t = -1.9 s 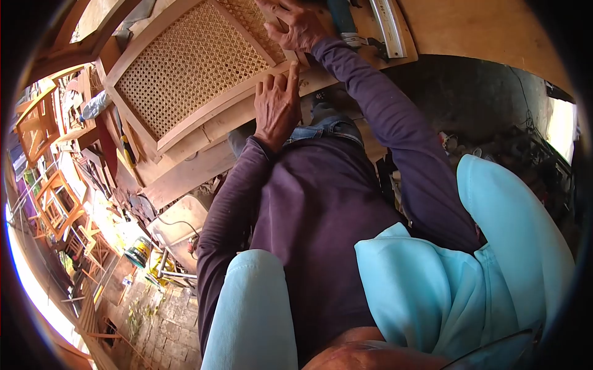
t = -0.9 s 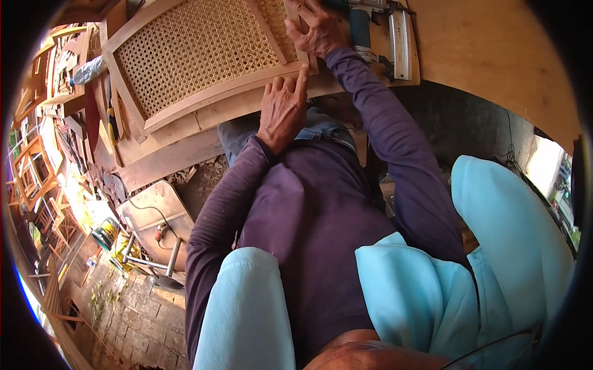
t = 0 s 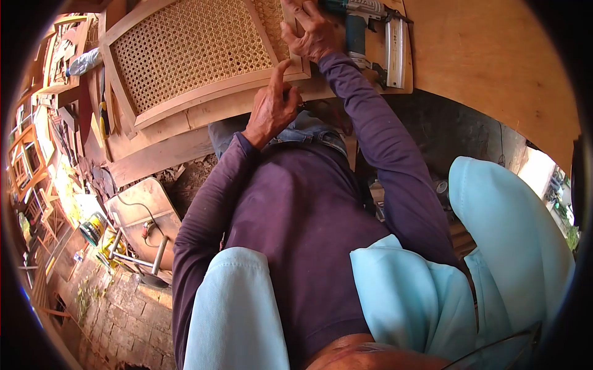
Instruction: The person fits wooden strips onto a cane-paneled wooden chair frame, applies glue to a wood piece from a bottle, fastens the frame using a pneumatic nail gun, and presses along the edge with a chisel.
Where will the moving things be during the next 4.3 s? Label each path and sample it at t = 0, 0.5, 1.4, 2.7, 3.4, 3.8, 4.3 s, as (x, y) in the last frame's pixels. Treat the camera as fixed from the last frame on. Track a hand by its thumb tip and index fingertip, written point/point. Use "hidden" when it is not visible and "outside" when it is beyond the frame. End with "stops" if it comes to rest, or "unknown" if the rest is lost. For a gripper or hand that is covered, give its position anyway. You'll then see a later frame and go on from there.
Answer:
left hand: (296, 94)/(288, 61) (292, 90)/(290, 64) (295, 95)/(292, 61) (293, 77)/(294, 63) (287, 72)/(301, 66) (288, 103)/(294, 65) (290, 102)/(299, 65)

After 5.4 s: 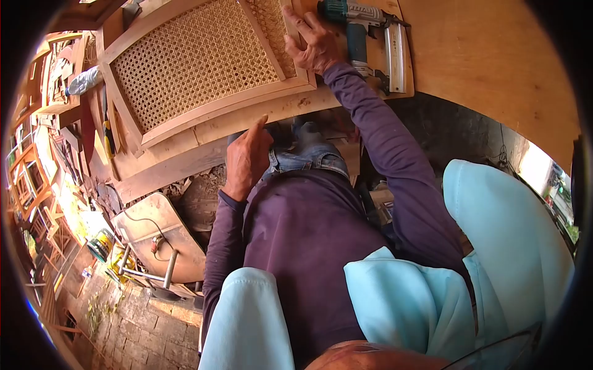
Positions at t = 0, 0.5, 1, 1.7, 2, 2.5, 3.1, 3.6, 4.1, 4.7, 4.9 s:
thin wooden trim strip: (291, 30) (290, 31) (287, 30) (294, 31) (292, 31) (294, 29) (291, 17) (291, 19) (293, 26) (293, 21) (292, 19)
left hand: (266, 136)/(267, 118) (210, 117)/(211, 103) (204, 104)/(211, 101) (209, 103)/(214, 102) (277, 134)/(287, 122) (299, 120)/(304, 106) (304, 33)/(282, 26) (307, 30)/(286, 32) (294, 28)/(276, 35) (193, 94)/(199, 97) (193, 96)/(199, 98)
right hand: (288, 39)/(287, 8) (289, 38)/(286, 5) (284, 38)/(281, 5) (286, 39)/(289, 10) (283, 39)/(287, 9) (281, 39)/(289, 7) (302, 31)/(306, 13) (310, 32)/(310, 18) (297, 39)/(302, 22) (285, 29)/(307, 23) (287, 30)/(306, 23)

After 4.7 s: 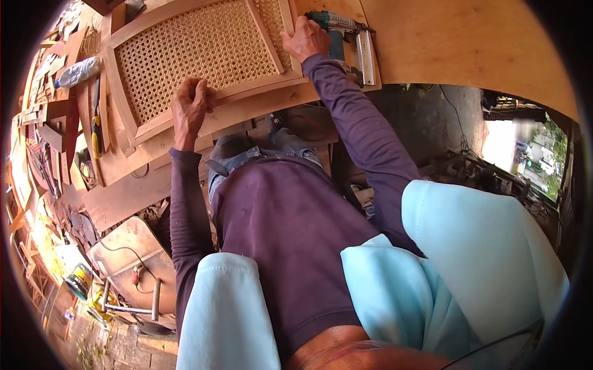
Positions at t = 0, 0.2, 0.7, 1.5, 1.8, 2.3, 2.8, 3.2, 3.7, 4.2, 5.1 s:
thin wooden trim strip: (289, 26) (288, 24) (293, 26) (320, 31) (323, 32) (326, 38) (321, 36) (347, 39) (348, 35) (345, 30) (340, 32)
small wood sliver: hidden hidden hidden hidden hidden hidden (250, 74) (252, 64) (256, 52) (285, 35) (312, 41)
left hand: (203, 80)/(206, 85) (203, 82)/(207, 85) (208, 83)/(211, 86) (262, 79)/(256, 76) (291, 67)/(284, 61) (294, 69)/(290, 70) (240, 70)/(251, 66) (245, 63)/(249, 63) (252, 58)/(255, 56) (276, 42)/(275, 40) (304, 41)/(299, 42)
right hand: (283, 32)/(300, 28) (284, 33)/(299, 28) (289, 35)/(299, 34) (326, 25)/(325, 26) (325, 26)/(328, 29) (332, 31)/(330, 33) (332, 28)/(329, 29) (349, 37)/(346, 39) (353, 44)/(349, 35) (345, 43)/(343, 31) (332, 43)/(336, 35)

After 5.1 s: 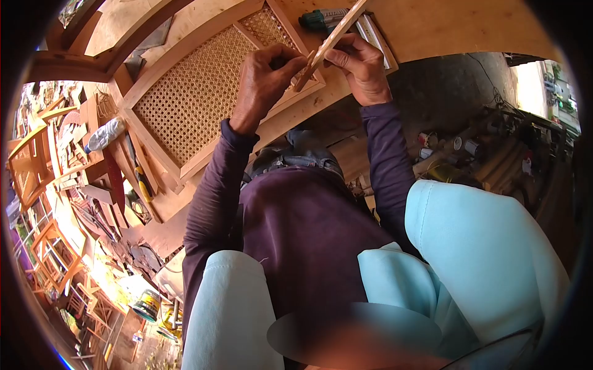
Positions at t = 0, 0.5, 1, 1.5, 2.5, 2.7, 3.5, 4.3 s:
left hand: (302, 60)/(299, 60) (304, 65)/(302, 63) (304, 68)/(304, 68) (300, 65)/(300, 65) (289, 77)/(283, 77) (289, 78)/(284, 78) (290, 83)/(285, 80) (294, 81)/(289, 77)
right hand: (329, 53)/(330, 43) (324, 52)/(326, 44) (321, 54)/(322, 47) (326, 52)/(325, 45) (349, 40)/(344, 42) stops

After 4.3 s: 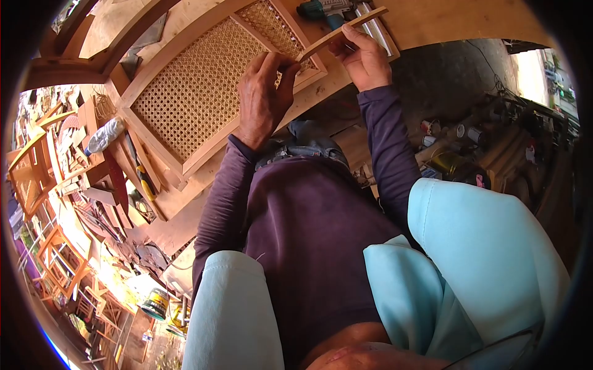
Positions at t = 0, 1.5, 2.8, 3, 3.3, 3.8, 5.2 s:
thin wooden trim strip: (337, 32) (329, 8) (293, 20) (288, 24) (286, 28) (287, 28) (282, 24)
left hand: (295, 70)/(290, 66) (303, 54)/(297, 54) (274, 82)/(277, 83) (269, 83)/(272, 84) stops
right hand: (347, 28)/(344, 29) (331, 4)/(329, 5) (288, 17)/(299, 14) (283, 30)/(295, 23) (284, 35)/(295, 28) (286, 35)/(296, 29) (287, 39)/(287, 19)

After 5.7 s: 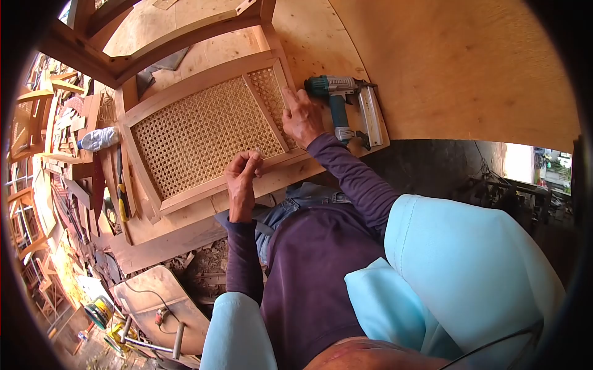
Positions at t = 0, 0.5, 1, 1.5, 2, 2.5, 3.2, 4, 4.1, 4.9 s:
thin wooden trim strip: (285, 92) (288, 100) (290, 103) (291, 107) (293, 106) (289, 98) (283, 106) stops
small wood sliver: (259, 154) (260, 153) (266, 154) (269, 150) (287, 149) (313, 137) (208, 189) (136, 248) (126, 244) (243, 170)
plastic glue bottle with blue cap: (99, 139) (99, 139) (99, 139) (99, 139) (99, 139) (99, 139) (99, 139) (95, 139) (92, 142) (335, 161)
left hand: (256, 154)/(259, 159) (258, 153)/(260, 156) (262, 153)/(264, 156) (265, 153)/(270, 156) (285, 152)/(284, 152) (311, 145)/(308, 141) (207, 194)/(209, 192) (137, 251)/(136, 249) (127, 247)/(126, 246) (240, 174)/(242, 175)
right hand: (286, 111)/(284, 89) (283, 102)/(280, 79) (283, 104)/(284, 80) (281, 102)/(281, 79) (280, 102)/(281, 79) (281, 103)/(282, 79) (265, 79)/(262, 62) (101, 150)/(92, 131) (98, 151)/(89, 133) (320, 155)/(313, 153)

